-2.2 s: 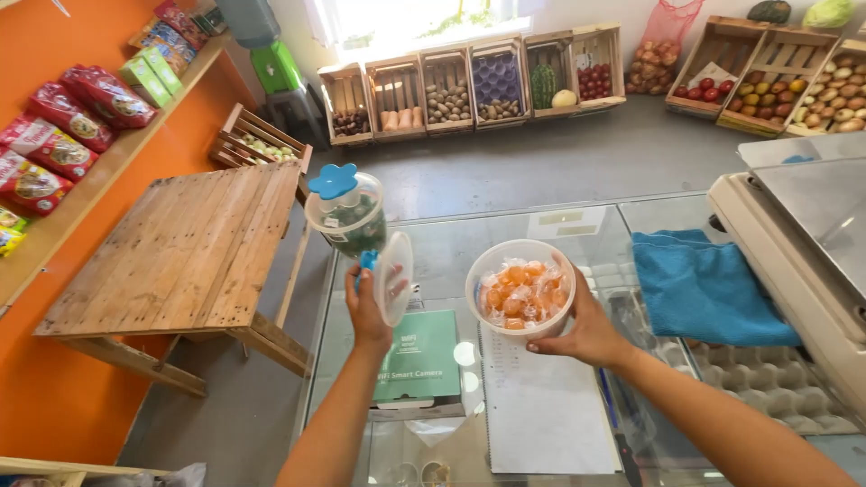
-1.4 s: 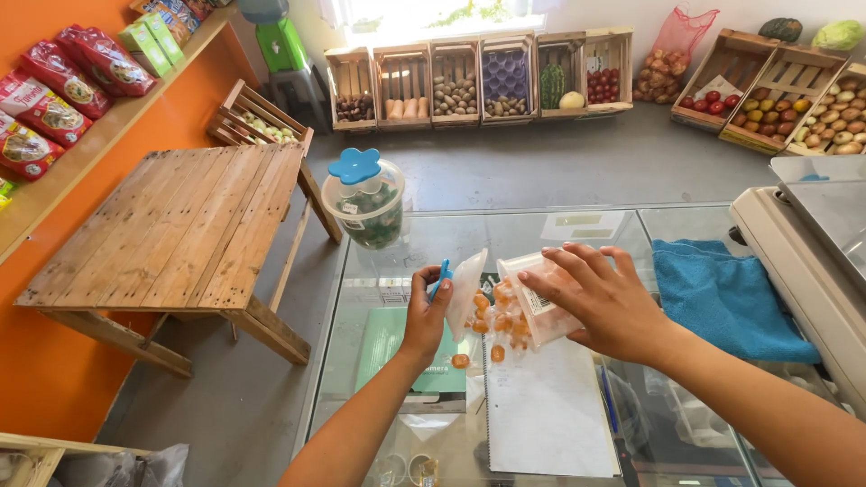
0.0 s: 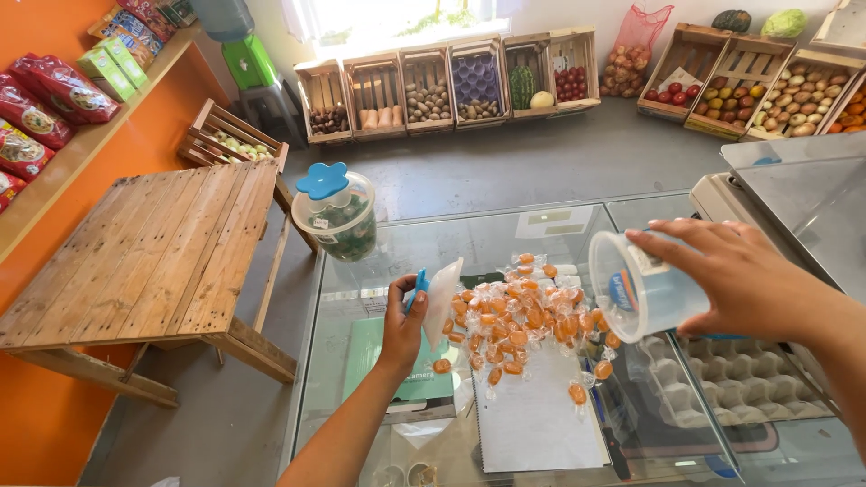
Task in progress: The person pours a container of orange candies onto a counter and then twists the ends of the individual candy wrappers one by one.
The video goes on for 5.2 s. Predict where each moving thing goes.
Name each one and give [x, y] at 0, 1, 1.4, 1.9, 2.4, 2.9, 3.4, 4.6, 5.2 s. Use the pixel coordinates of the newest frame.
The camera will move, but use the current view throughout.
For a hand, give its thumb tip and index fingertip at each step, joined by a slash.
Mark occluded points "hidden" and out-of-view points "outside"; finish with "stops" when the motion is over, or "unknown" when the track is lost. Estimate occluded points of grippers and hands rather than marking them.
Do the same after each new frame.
clear plastic container: [647, 284] [585, 235] [546, 220] [471, 236] [587, 290] [601, 291] [574, 255] [589, 242] [590, 244]
clear lid with blue flower handle: [437, 299] [379, 291] stops
blue cloth: [693, 300] [693, 300] [693, 300] [668, 279] [548, 259] [577, 295] [531, 282] [525, 245] [565, 252]
left hand: [421, 293]/[419, 280] [483, 312]/[447, 255] [465, 248]/[516, 224] [397, 224]/[446, 199] [537, 302]/[507, 206] [500, 254]/[425, 162] [552, 287]/[491, 180] [548, 269]/[520, 187] [545, 257]/[545, 210]
right hand: [686, 341]/[636, 236] [598, 280]/[613, 202] [544, 309]/[548, 241] [675, 294]/[666, 251] [551, 305]/[553, 295] [546, 288]/[547, 272] [576, 299]/[576, 279] [582, 311]/[577, 279] [521, 275]/[513, 229]

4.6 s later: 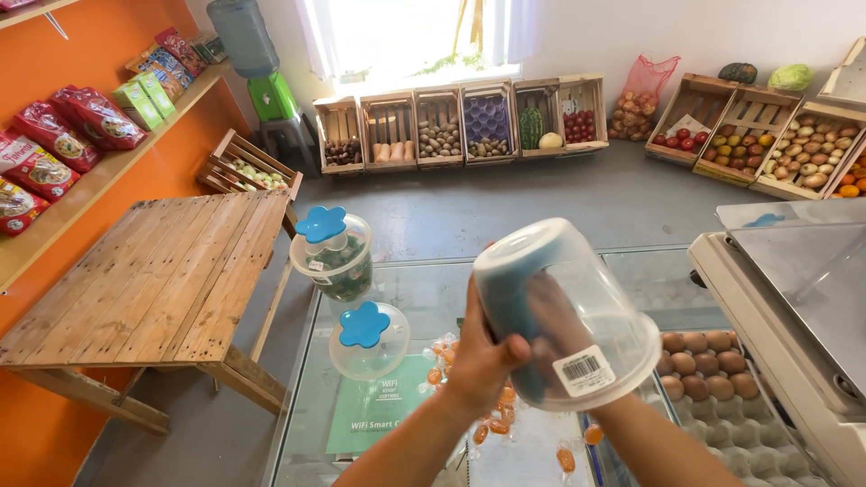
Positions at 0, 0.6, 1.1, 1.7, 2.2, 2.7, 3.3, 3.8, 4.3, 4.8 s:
clear plastic container: [564, 317] [568, 315] [557, 319] [561, 347] [414, 258] [503, 327] [501, 298] [522, 317] [491, 269] [548, 311]
blue cloth: [514, 300] [540, 325] [511, 311] [513, 328] [581, 295] [568, 309] [562, 312] [573, 302] [519, 300] [512, 356]
left hand: [516, 349]/[502, 251] [518, 330]/[529, 273] [531, 350]/[513, 271] [514, 378]/[471, 248] [395, 249]/[335, 229] [519, 374]/[474, 250] [443, 265]/[452, 240] [481, 321]/[491, 235] [454, 277]/[459, 257] [539, 363]/[471, 242]
right hand: [571, 371]/[568, 336] [500, 339]/[497, 289] [503, 343]/[496, 290] [485, 378]/[485, 315] [600, 286]/[622, 256] [557, 369]/[563, 270] [545, 291]/[560, 214] [586, 295]/[584, 214] [512, 313]/[501, 299] [505, 294]/[512, 264]

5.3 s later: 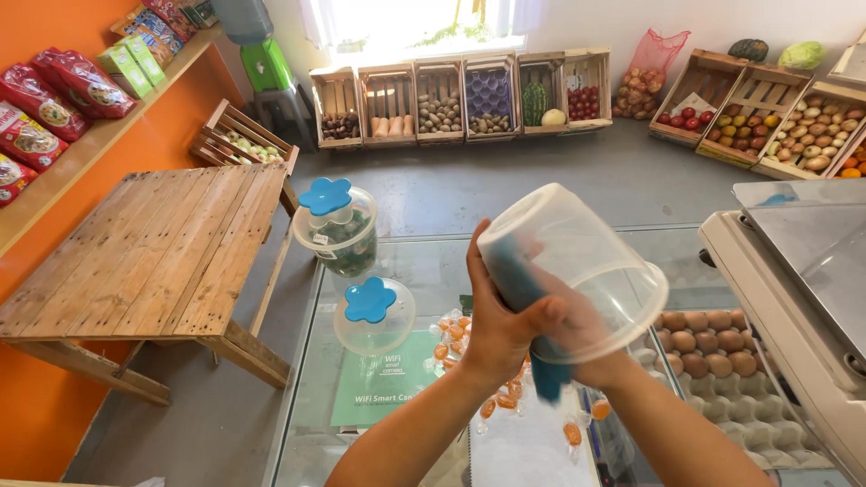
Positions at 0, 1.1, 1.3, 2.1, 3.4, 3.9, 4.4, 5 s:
clear plastic container: [571, 275] [462, 240] [488, 246] [509, 251] [494, 266] stops
blue cloth: [525, 300] [682, 312] [718, 318] stops
wrapped orange candy: hidden [534, 297] [534, 297] hidden [560, 291] [519, 250] [525, 264] [521, 273]
left hand: [565, 313]/[485, 226] [380, 222]/[426, 226] [410, 227]/[450, 237] [522, 292]/[462, 225] [466, 296]/[429, 219] [532, 275]/[520, 230] [514, 263]/[527, 254] [524, 281]/[524, 280]
right hand: [514, 265]/[519, 242] [667, 295]/[654, 276] [619, 298]/[630, 199] [497, 297]/[544, 228] [567, 285]/[557, 281] [524, 247]/[525, 230] [541, 251]/[516, 254] [529, 260]/[515, 268]

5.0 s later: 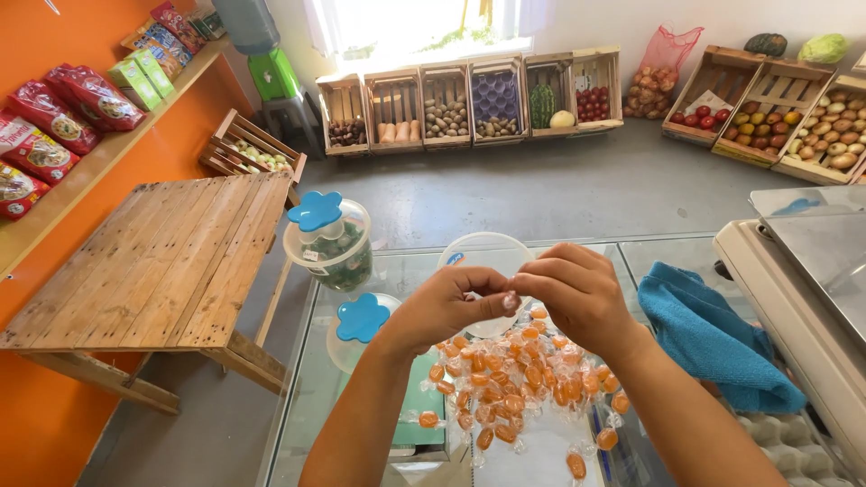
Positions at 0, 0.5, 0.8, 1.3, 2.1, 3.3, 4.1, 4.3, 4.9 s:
wrapped orange candy: [513, 294] [496, 255] [500, 268] [474, 258] hidden hidden hidden hidden hidden
wrapped orange candy: [539, 313] [539, 313] [539, 313] [539, 313] [576, 266] [520, 276] hidden hidden hidden
wrapped orange candy: [572, 340] [572, 340] [572, 340] [572, 340] [572, 340] hidden hidden hidden [571, 284]
left hand: [516, 301]/[518, 299] [483, 256]/[487, 246] [492, 269]/[491, 256] [468, 267]/[475, 252] [508, 288]/[502, 261] [517, 280]/[515, 273] [473, 277]/[485, 267] [490, 277]/[498, 259] [565, 323]/[543, 282]
right hand: [521, 279]/[506, 287] [510, 286]/[521, 258] [520, 277]/[518, 271] [550, 262]/[551, 256] [576, 275]/[575, 259] [538, 272]/[537, 264] [580, 322]/[585, 310] [580, 285]/[575, 272] [560, 293]/[556, 264]

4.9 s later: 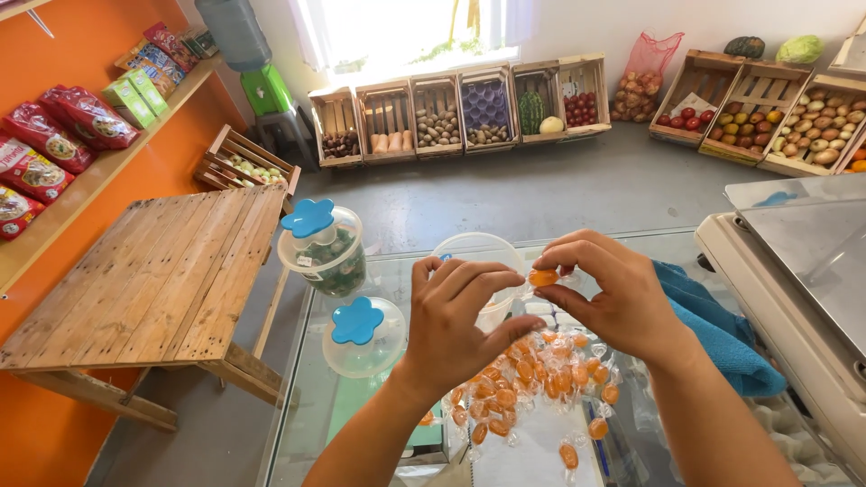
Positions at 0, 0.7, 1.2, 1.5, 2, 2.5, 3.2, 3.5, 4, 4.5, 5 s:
wrapped orange candy: [543, 277] [514, 297] [518, 292] [506, 280] hidden hidden hidden hidden hidden hidden hidden
wrapped orange candy: hidden hidden hidden hidden hidden [548, 298] [538, 290] [529, 285] [524, 291] [508, 283] [484, 297]
left hand: [544, 318]/[522, 280] [511, 296]/[516, 311] [512, 286]/[518, 311] [508, 279]/[502, 266] [493, 286]/[483, 262] [496, 296]/[488, 268] [523, 296]/[527, 308] [506, 280]/[513, 286] [514, 283]/[516, 290] [504, 280]/[511, 287] [480, 278]/[475, 263]
right hand: [541, 290]/[536, 262] [515, 297]/[513, 321] [536, 287]/[532, 272] [524, 280]/[534, 243] [540, 322]/[532, 310] [555, 310]/[546, 295] [548, 300]/[535, 283] [535, 278]/[536, 286] [529, 298]/[520, 282] [527, 274]/[511, 277] [557, 316]/[546, 304]

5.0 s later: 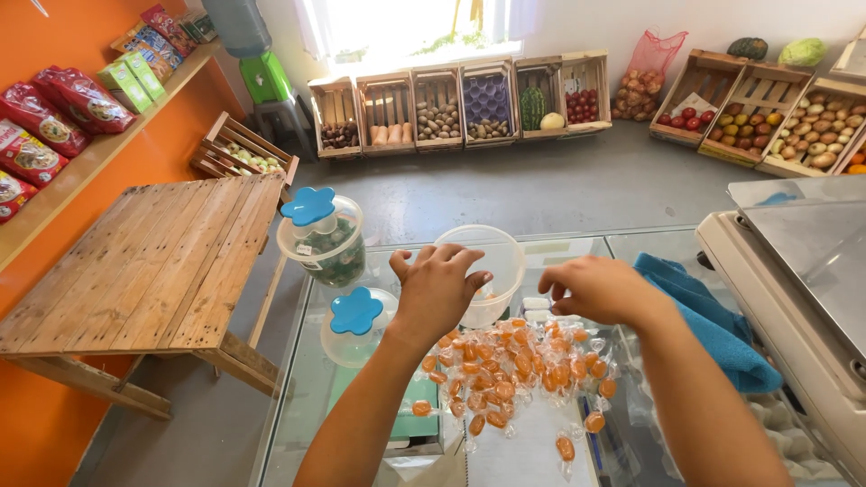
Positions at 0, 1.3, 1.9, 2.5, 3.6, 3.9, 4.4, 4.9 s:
wrapped orange candy: hidden [540, 283] [535, 283] [497, 267] hidden hidden hidden hidden
wrapped orange candy: hidden hidden hidden hidden [568, 320] [547, 281] [538, 281] [526, 272]
left hand: [483, 271]/[478, 256] [520, 284]/[519, 290] [520, 291]/[536, 290] [491, 273]/[486, 250] [497, 287]/[495, 263] [535, 313]/[518, 269] [524, 283]/[526, 278] [510, 272]/[511, 280]
right hand: [560, 310]/[548, 298] [539, 297]/[536, 279] [558, 283]/[527, 282] [516, 265]/[503, 256] [572, 326]/[555, 306] [552, 295]/[543, 270] [539, 292]/[536, 272] [538, 301]/[535, 258]

